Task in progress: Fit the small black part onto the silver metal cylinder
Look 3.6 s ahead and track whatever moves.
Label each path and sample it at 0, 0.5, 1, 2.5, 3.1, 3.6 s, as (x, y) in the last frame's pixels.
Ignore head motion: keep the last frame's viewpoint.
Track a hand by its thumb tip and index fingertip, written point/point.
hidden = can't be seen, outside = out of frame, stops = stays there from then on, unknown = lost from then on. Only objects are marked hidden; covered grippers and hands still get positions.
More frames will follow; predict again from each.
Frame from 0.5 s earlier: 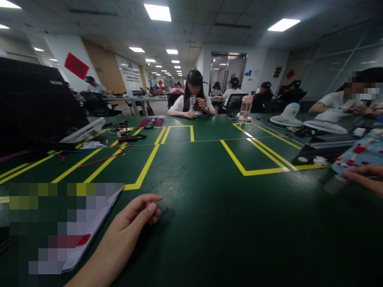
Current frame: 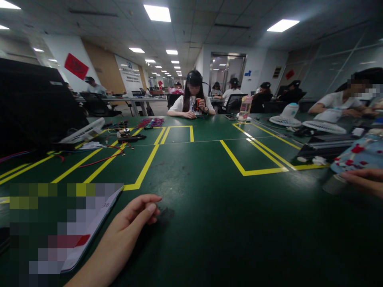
silver metal cylinder: (334, 184) (333, 183) (210, 209) (206, 225) (205, 209) (212, 208)
left hand: (156, 203)/(160, 199) (158, 202)/(162, 199) (161, 205)/(164, 200) (201, 233)/(207, 215) (199, 208)/(207, 202) (198, 213)/(200, 213)

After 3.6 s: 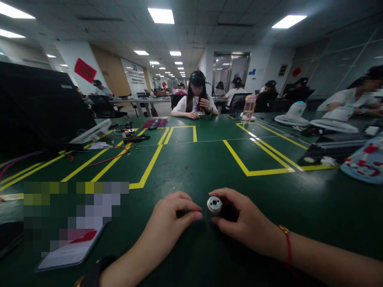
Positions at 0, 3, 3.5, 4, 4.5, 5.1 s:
silver metal cylinder: (214, 207) (338, 183) (321, 181) (211, 209) (212, 209) (221, 206)
left hand: (200, 212)/(203, 212) (168, 210)/(171, 210) (168, 210)/(173, 210) (170, 210)/(175, 209) (211, 201)/(217, 204) (206, 214)/(212, 212)
right hand: (217, 221)/(210, 197) (349, 173)/(351, 173) (315, 181)/(327, 172) (212, 230)/(209, 192) (214, 226)/(208, 202) (222, 222)/(217, 199)

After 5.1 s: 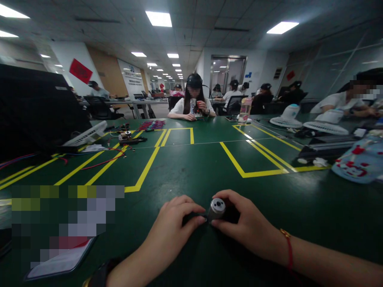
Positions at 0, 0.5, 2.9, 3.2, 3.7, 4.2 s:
silver metal cylinder: (217, 209) (333, 181) (334, 180) (268, 185) (205, 211) (208, 212)
small black part: (207, 214) (205, 221) hidden hidden (206, 206) (207, 206)
left hand: (202, 217)/(208, 215) (166, 215)/(172, 215) (168, 219)/(174, 216) (169, 219)/(175, 216) (184, 211)/(190, 205) (201, 203)/(207, 207)
right hand: (217, 225)/(213, 202) (325, 178)/(337, 173) (327, 181)/(340, 174) (268, 192)/(268, 175) (210, 229)/(204, 197) (209, 227)/(204, 200)

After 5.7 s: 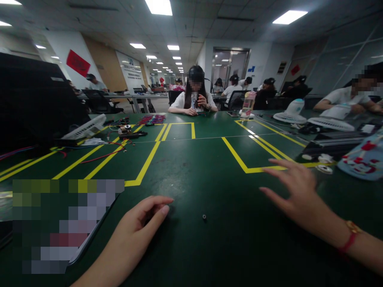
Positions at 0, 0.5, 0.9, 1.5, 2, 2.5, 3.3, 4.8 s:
silver metal cylinder: (319, 175) (319, 175) (319, 175) (319, 175) (316, 175) (326, 175) (207, 211) (328, 180)
small black part: (204, 218) (233, 199) hidden hidden hidden hidden hidden (205, 218)
left hand: (168, 206)/(172, 203) (169, 209)/(173, 205) (168, 210)/(174, 207) (167, 211)/(173, 208) stops
right hand: (266, 190)/(264, 170) (231, 194)/(225, 201) (319, 162)/(316, 158) (324, 165)/(327, 165) (319, 179)/(324, 168) (323, 179)/(331, 168) (210, 230)/(205, 208) (321, 176)/(335, 169)

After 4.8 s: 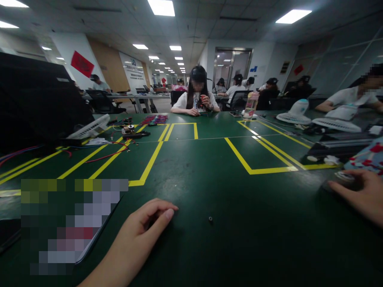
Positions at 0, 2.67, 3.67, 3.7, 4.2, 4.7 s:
silver metal cylinder: (337, 183) (330, 178) (214, 213) (214, 212) (223, 208) (273, 186)
left hand: (174, 209)/(179, 211) (175, 215)/(180, 221) (183, 216)/(189, 213) (186, 216)/(192, 211) (207, 206)/(211, 204) (190, 216)/(194, 207)
right hand: (329, 178)/(343, 172) (321, 174)/(328, 170) (215, 230)/(210, 206) (215, 229)/(210, 205) (221, 221)/(217, 198) (268, 190)/(271, 175)

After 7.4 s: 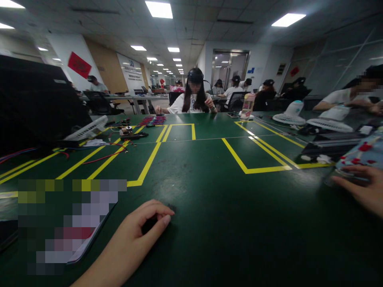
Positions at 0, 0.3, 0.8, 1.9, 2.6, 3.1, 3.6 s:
silver metal cylinder: (337, 178) (282, 181) (209, 203) (218, 203) (222, 193) (287, 170) (339, 178)
small black part: hidden hidden (210, 198) (206, 215) stops
left hand: (170, 215)/(175, 218) (171, 215)/(176, 218) (177, 212)/(183, 208) (191, 216)/(196, 209) (184, 216)/(191, 216) (192, 237)/(210, 221) (189, 229)/(205, 213)
right hand: (333, 175)/(345, 172) (284, 183)/(285, 171) (213, 219)/(209, 190) (220, 216)/(213, 192) (224, 182)/(218, 192) (286, 175)/(287, 160) (326, 179)/(336, 168)

